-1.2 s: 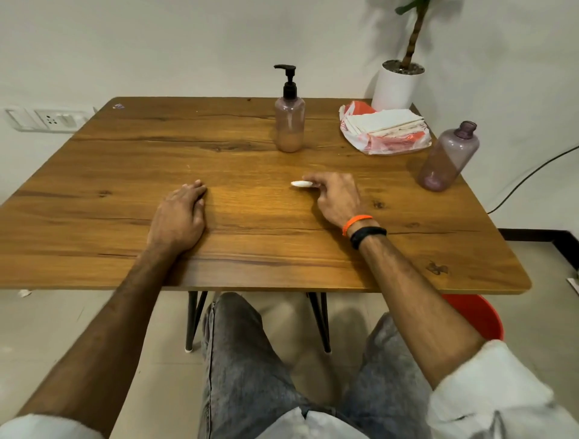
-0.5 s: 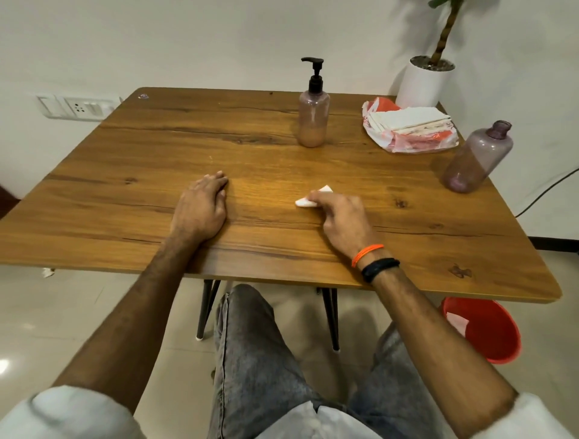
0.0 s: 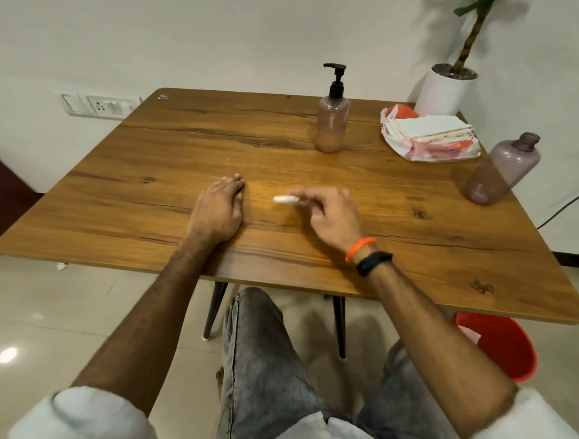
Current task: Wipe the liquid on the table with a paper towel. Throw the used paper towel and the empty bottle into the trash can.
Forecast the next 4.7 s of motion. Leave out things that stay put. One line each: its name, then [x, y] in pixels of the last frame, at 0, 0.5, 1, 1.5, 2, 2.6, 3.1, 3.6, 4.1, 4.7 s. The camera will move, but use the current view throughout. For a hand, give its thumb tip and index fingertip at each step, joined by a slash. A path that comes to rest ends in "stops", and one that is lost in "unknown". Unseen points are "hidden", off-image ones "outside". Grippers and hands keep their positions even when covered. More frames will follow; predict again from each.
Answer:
folded white paper towel: [287, 199] [256, 263] [297, 218] [331, 201] [354, 210] [400, 233] [514, 296] [512, 341] [481, 346] [481, 346]
left hand: [240, 196]/[242, 181] [239, 195]/[241, 180] [243, 196]/[244, 180] [335, 208]/[320, 188] [361, 196]/[351, 188] [433, 186]/[417, 173] [564, 246]/outside [558, 310]/[567, 309] [542, 308]/[535, 316] outside
right hand: [314, 204]/[290, 190] [273, 271]/[251, 273] [306, 216]/[301, 205] [346, 200]/[347, 192] [380, 195]/[383, 183] [448, 190]/[453, 174] outside outside outside/[564, 331] outside

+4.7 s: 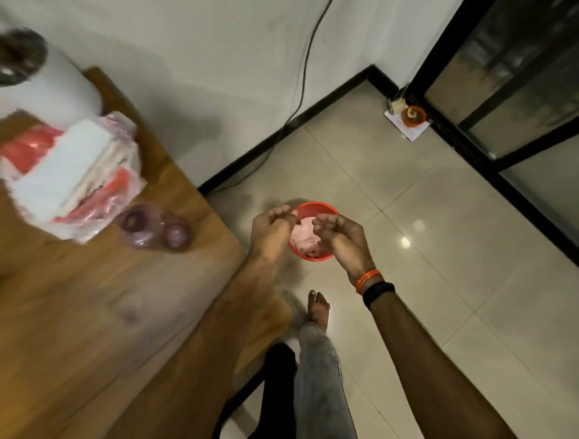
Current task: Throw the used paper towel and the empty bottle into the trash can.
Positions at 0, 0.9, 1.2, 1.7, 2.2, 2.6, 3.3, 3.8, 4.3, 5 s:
empty purple bottle without cap: [154, 228] [153, 226] [172, 204] [314, 198] [320, 229] [318, 227] hidden hidden hidden hidden
left hand: [295, 214]/[294, 210] [122, 247]/[112, 218] [158, 216]/[137, 202] [312, 208]/[314, 192] [318, 232]/[319, 227] [315, 226]/[312, 225] [153, 231]/[149, 212] outside outside outside
right hand: [318, 232]/[315, 221] [153, 245]/[151, 213] [178, 225]/[176, 190] [323, 215]/[321, 191] [327, 241]/[323, 225] [331, 234]/[331, 222] [188, 241]/[183, 213] outside outside outside

